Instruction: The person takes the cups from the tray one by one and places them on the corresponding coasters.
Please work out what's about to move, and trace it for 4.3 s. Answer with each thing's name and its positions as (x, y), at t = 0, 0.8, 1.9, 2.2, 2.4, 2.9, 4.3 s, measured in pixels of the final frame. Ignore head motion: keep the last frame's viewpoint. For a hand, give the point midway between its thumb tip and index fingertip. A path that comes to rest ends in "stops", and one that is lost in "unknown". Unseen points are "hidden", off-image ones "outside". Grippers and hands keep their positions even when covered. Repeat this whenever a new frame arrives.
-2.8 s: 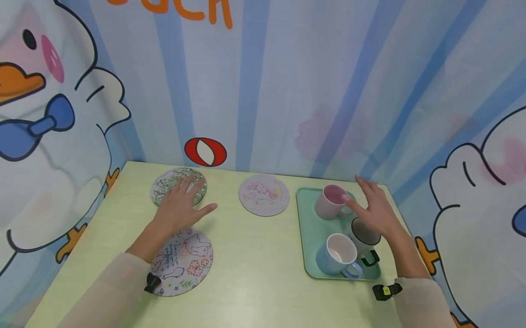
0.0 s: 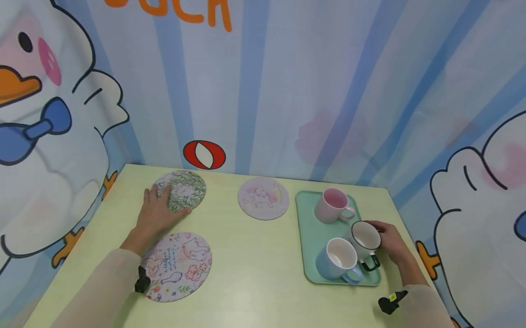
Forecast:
green leafy round coaster: (178, 192) (179, 192) (191, 195) (195, 196) (198, 196) (202, 196) (203, 194)
left hand: (185, 194) (186, 194) (198, 198) (202, 199) (204, 199) (207, 198) (208, 210)

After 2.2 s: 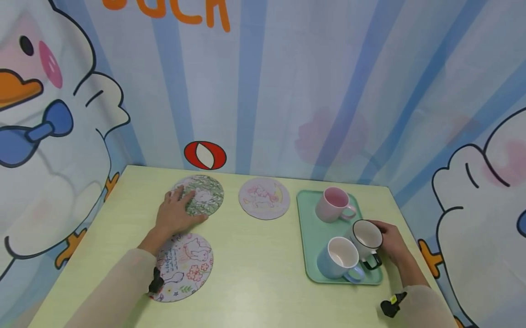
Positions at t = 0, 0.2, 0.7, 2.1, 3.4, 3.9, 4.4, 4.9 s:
left hand: (203, 199) (205, 200) (209, 198) (209, 211) (212, 248) (209, 258) (208, 260) (214, 254)

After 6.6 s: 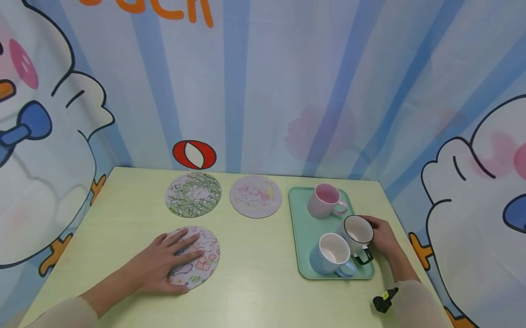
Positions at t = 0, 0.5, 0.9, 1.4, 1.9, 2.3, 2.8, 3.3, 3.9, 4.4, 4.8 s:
large colorful doodle coaster: (183, 260) (189, 257) (189, 258) (192, 255) (197, 253) (202, 251) (207, 249) (214, 247) (217, 244) stops

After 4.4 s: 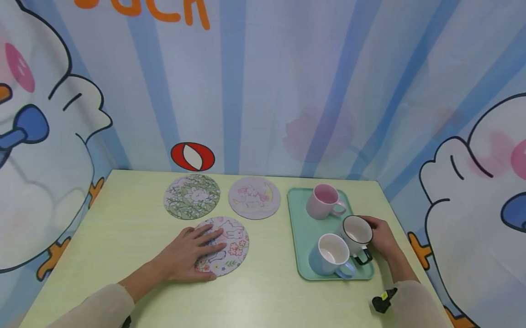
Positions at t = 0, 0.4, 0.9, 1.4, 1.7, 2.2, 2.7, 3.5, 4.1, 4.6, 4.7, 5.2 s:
left hand: (224, 252) (224, 251) (225, 251) (226, 249) (233, 248) (245, 244) (257, 241) (279, 252) (294, 265) (301, 273) (301, 274) (309, 278)

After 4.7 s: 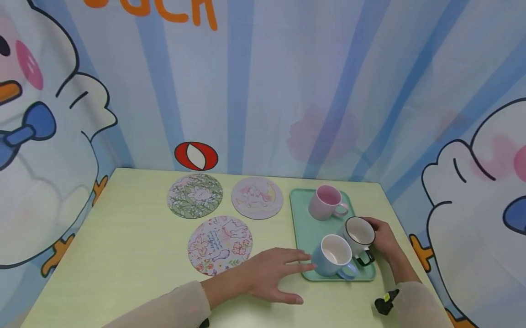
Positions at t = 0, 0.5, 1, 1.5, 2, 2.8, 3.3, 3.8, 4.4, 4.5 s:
light blue mug: (332, 255) (332, 255) (332, 255) (332, 255) (332, 255) (331, 254) (327, 254) (319, 247) (320, 242) (319, 241)
left hand: (304, 274) (311, 278) (325, 287) (337, 285) (341, 279) (347, 275) (339, 281) (320, 270) (308, 248) (307, 247)

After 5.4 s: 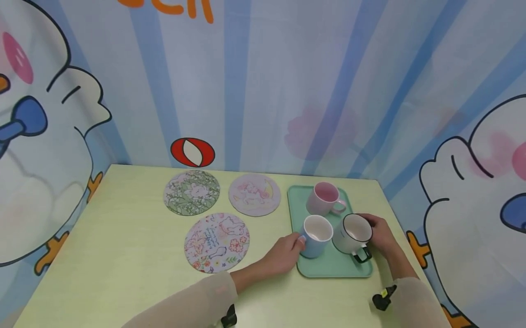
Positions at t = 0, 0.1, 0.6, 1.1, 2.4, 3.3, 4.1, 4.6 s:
light blue mug: (316, 236) (316, 234) (313, 228) (303, 224) (260, 191) (231, 183) (206, 171) (194, 169)
left hand: (301, 237) (301, 236) (297, 230) (288, 227) (249, 199) (222, 192) (202, 180) (192, 178)

